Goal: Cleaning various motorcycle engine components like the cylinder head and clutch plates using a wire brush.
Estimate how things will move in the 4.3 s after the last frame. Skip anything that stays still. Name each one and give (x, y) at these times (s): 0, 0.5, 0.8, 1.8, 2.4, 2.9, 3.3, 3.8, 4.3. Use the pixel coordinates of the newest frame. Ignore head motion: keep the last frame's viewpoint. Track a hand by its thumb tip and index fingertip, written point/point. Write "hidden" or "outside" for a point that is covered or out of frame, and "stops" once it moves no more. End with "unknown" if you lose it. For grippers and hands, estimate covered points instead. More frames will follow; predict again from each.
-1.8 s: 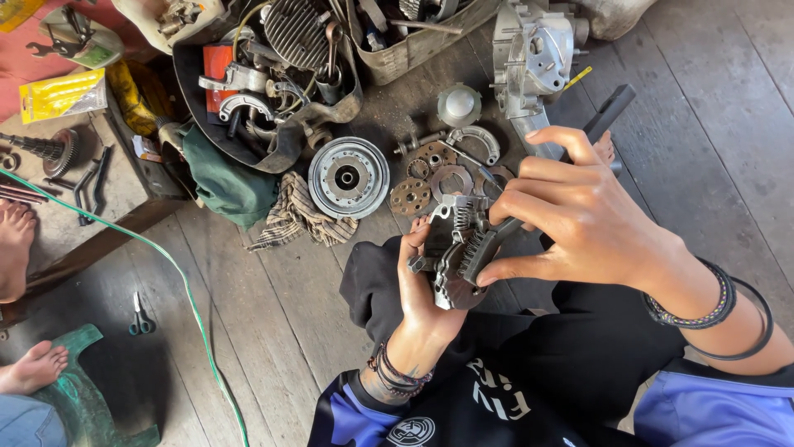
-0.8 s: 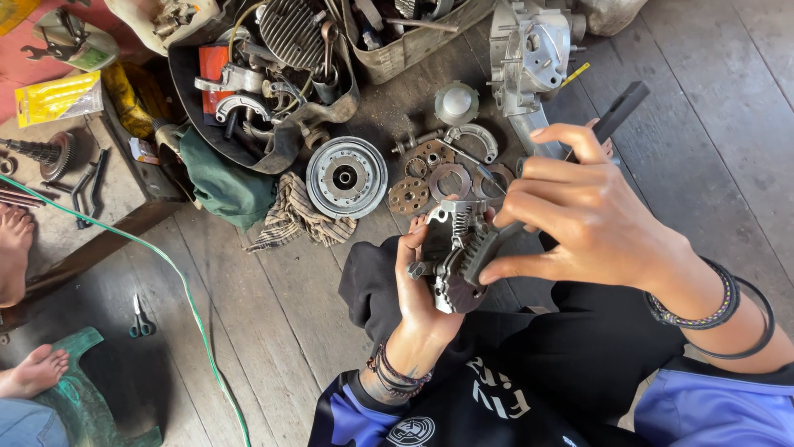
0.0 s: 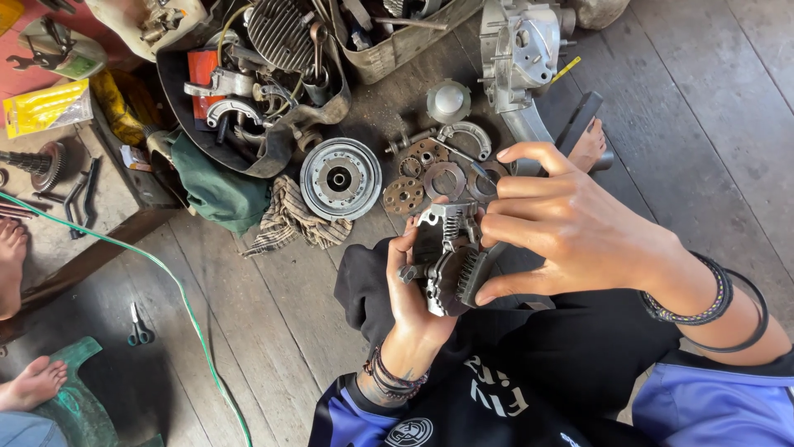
dark-handled wire brush: (528, 201) (530, 203) (530, 198) (517, 225) (527, 202) (520, 209) (525, 206) (529, 208) (542, 191)
right hand: (475, 297)/(497, 243) (460, 291)/(492, 241) (460, 287)/(491, 238) (464, 321)/(486, 265) (464, 292)/(490, 243) (466, 296)/(488, 247) (466, 291)/(492, 245) (465, 290)/(492, 243) (463, 271)/(496, 228)

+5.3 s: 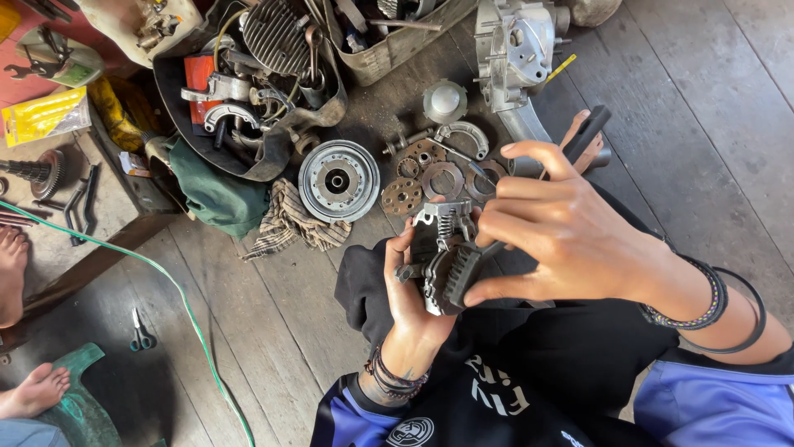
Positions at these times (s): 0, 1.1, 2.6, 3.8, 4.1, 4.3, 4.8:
dark-handled wire brush: (526, 207) (524, 207) (538, 202) stops
right hand: (463, 291)/(490, 242) (466, 290)/(492, 240) (471, 283)/(500, 236) (471, 282)/(498, 235) (470, 274)/(499, 226) (471, 288)/(494, 237) (471, 276)/(500, 226)

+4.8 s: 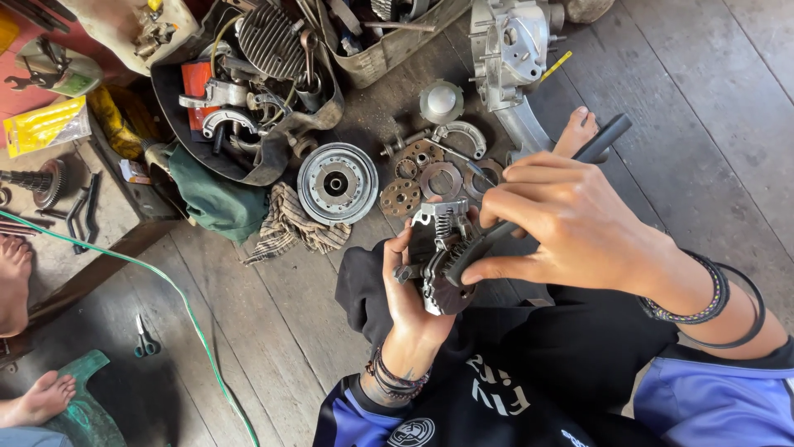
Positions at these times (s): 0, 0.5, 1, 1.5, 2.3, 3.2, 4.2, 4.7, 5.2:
dark-handled wire brush: (533, 200) (532, 244) (540, 223) (535, 228) (535, 230) stops
right hand: (468, 275)/(496, 225) (477, 296)/(501, 262) (473, 271)/(498, 241) (471, 278)/(496, 245) (469, 277)/(494, 244) (468, 286)/(493, 250) (469, 289)/(496, 255) (467, 278)/(493, 243) (470, 282)/(495, 248)

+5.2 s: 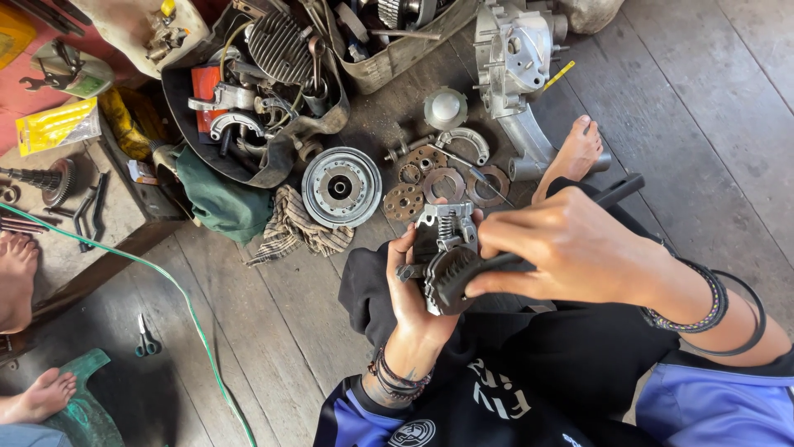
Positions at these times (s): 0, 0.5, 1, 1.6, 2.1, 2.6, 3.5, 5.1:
metal gear selector housing with spring: (445, 258) (446, 258) (447, 256) (447, 257) (447, 259) (447, 259) (448, 258) (453, 243)
left hand: (409, 232)/(443, 200) (410, 233)/(444, 200) (410, 231)/(443, 202) (411, 232)/(443, 199) (411, 231)/(445, 201) (411, 232)/(444, 200) (411, 231)/(443, 199) (417, 219)/(447, 187)
right hand: (475, 283)/(500, 250) (482, 300)/(501, 264) (471, 261)/(496, 232) (473, 277)/(500, 247) (476, 285)/(503, 253) (478, 297)/(503, 263) (479, 301)/(502, 268) unknown

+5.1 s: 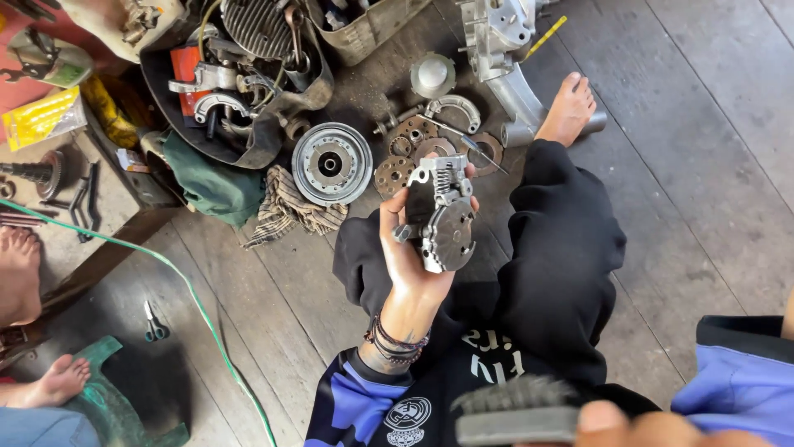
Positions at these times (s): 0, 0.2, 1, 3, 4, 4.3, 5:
dark-handled wire brush: hidden hidden (633, 423) hidden (534, 170) (540, 179) (549, 182)
metal gear selector housing with spring: (442, 214) (451, 217) (432, 221) (368, 247) (459, 187) (461, 190) (449, 181)
left hand: (404, 190)/(434, 157) (411, 192)/(441, 163) (409, 192)/(444, 160) (322, 215)/(353, 166) (445, 179)/(452, 172) (451, 188)/(446, 183) (461, 190)/(449, 168)

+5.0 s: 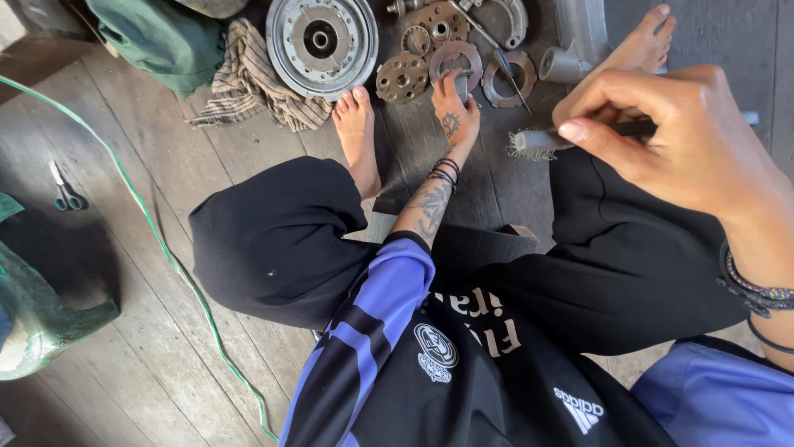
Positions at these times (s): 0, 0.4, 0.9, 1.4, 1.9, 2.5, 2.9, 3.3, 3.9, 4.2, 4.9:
dark-handled wire brush: (627, 130) (635, 130) (638, 134) (636, 134) (638, 137) (639, 139) (642, 140) (652, 139) (638, 137) (642, 131) (655, 126)
left hand: (467, 102)/(460, 69) (448, 71)/(447, 73) (325, 74)/(319, 57) (321, 82)/(326, 71) (314, 76)/(320, 66) (316, 82)/(317, 65) (329, 74)/(334, 57) (404, 80)/(424, 47) (444, 85)/(469, 45) (448, 76)/(464, 51) (440, 108)/(467, 49)
right hand: (571, 127)/(579, 127) (581, 125)/(592, 121) (581, 126)/(594, 122) (581, 125)/(596, 123) (582, 129)/(596, 127) (585, 133)/(596, 131) (584, 138)/(594, 134) (587, 140)/(594, 131) (574, 145)/(585, 139) (574, 142)/(588, 136) (588, 131)/(601, 132)

